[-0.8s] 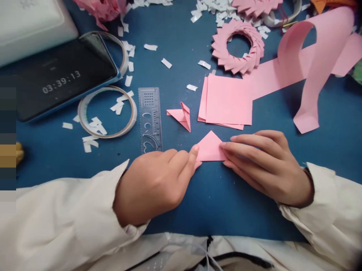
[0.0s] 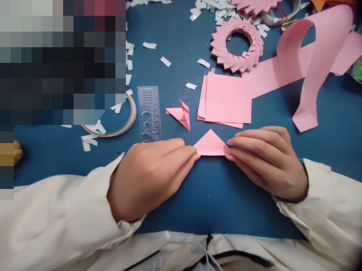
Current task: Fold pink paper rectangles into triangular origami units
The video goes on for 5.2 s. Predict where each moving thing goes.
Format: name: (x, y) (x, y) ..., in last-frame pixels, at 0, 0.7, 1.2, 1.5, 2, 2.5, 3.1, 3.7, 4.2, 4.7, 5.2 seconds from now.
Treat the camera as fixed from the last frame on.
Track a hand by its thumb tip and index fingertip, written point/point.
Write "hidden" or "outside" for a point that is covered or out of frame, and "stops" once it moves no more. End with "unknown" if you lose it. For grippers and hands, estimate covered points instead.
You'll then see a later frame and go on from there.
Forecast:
left hand: (194, 156)/(192, 156) (191, 151)/(191, 149) (193, 164)/(204, 153) (192, 164)/(205, 152) (193, 165)/(204, 152) (191, 167)/(202, 152) (194, 165)/(201, 149) (199, 159)/(195, 163) (201, 157)/(194, 161) (200, 155)/(190, 162) (196, 164)/(195, 159)
right hand: (231, 155)/(230, 156) (231, 156)/(222, 153) (226, 165)/(227, 159) (234, 150)/(232, 147) (231, 156)/(233, 158) (233, 157)/(229, 155) (235, 159)/(226, 157) (229, 160)/(226, 160) (229, 163)/(225, 164) stops

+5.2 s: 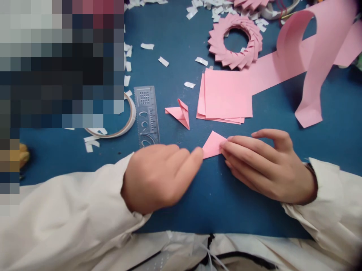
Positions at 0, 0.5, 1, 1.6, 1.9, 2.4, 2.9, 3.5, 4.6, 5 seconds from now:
pink paper folded into a triangle: (214, 145) (214, 144) (214, 144) (213, 145) (213, 145) (216, 145) (218, 152) (235, 174) (218, 160) (219, 160)
left hand: (197, 162)/(196, 158) (199, 172)/(207, 159) (191, 172)/(200, 160) (194, 174)/(194, 164) (195, 175)/(193, 165) (206, 169)/(202, 162) (211, 170)/(202, 165) (224, 182)/(222, 193) (212, 166)/(219, 163) (212, 165)/(218, 172)
right hand: (229, 162)/(227, 163) (229, 164)/(226, 161) (230, 167)/(226, 164) (221, 193)/(212, 158) (222, 187)/(222, 158) (228, 162)/(234, 153) (231, 168)/(221, 160) (224, 177)/(233, 173) (224, 160)/(221, 164) (221, 168)/(219, 171)

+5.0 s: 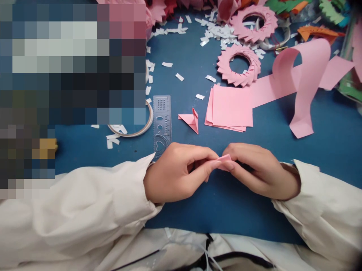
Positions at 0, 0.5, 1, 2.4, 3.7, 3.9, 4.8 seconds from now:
pink paper folded into a triangle: (224, 160) (225, 155) (225, 156) (228, 179) (230, 161) (226, 161) (195, 116)
left hand: (218, 164)/(223, 170) (219, 157)/(219, 165) (220, 157)/(221, 161) (221, 180)/(219, 174) (215, 166)/(207, 156) (221, 184)/(212, 161) (184, 117)/(182, 121)
right hand: (226, 166)/(223, 171) (230, 170)/(250, 179) (233, 162)/(245, 176) (224, 179)/(225, 179) (231, 162)/(235, 164) (230, 163)/(232, 165) (231, 143)/(223, 128)

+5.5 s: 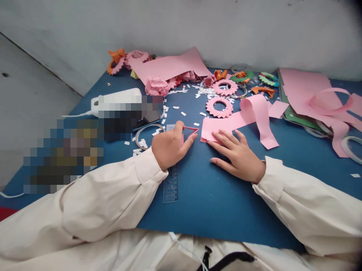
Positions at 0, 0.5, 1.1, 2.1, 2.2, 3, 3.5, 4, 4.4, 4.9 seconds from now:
pink paper folded into a triangle: (190, 130) (189, 139) hidden hidden hidden (186, 131) stops
flat pink paper square: (217, 129) (218, 128) (216, 129) (226, 153) (225, 154) (217, 159) (209, 169) stops
left hand: (195, 135)/(183, 130) (195, 138)/(189, 131) (202, 155)/(201, 149) (197, 151)/(196, 145) (199, 154)/(203, 138) (197, 154)/(203, 153) (212, 171)/(214, 166) (215, 160)/(219, 175) (217, 160)/(221, 182) (219, 165)/(222, 181)
right hand: (213, 159)/(208, 142) (214, 158)/(208, 140) (227, 155)/(219, 141) (227, 172)/(230, 178) (227, 174)/(228, 179) (232, 179)/(226, 178) (214, 184)/(215, 176) (220, 172)/(206, 167) (223, 177)/(213, 164) (219, 178)/(206, 168)

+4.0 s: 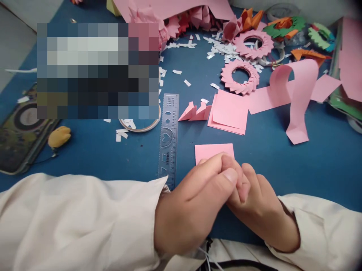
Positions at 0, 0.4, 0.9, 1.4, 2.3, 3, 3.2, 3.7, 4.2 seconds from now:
left hand: (236, 166)/(239, 192) (242, 170)/(244, 206) (244, 179)/(246, 203) (245, 177)/(243, 202) (246, 178)/(248, 201) (244, 179)/(238, 205) (241, 174)/(237, 202) (245, 174)/(237, 203) (244, 181)/(240, 202)
right hand: (231, 171)/(215, 166) (235, 181)/(225, 163) (228, 178)/(214, 165) (226, 178)/(216, 165) (230, 177)/(215, 166) (225, 183)/(216, 166) stops

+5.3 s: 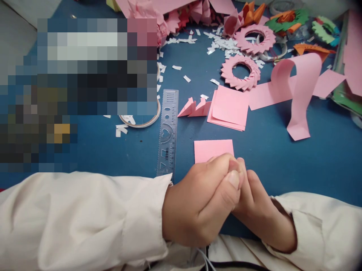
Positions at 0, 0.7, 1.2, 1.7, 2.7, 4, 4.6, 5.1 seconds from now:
left hand: (245, 170)/(234, 194) (240, 170)/(237, 194) (243, 170)/(232, 195) (244, 170)/(233, 195) (241, 170)/(234, 196) (240, 170)/(236, 192) (241, 168)/(233, 195) (236, 187)/(236, 169)
right hand: (228, 181)/(214, 163) (224, 181)/(213, 160) (226, 183)/(215, 165) (228, 183)/(214, 165) (228, 186)/(214, 166) (228, 182)/(210, 171) (229, 184)/(213, 168) (224, 182)/(215, 166)

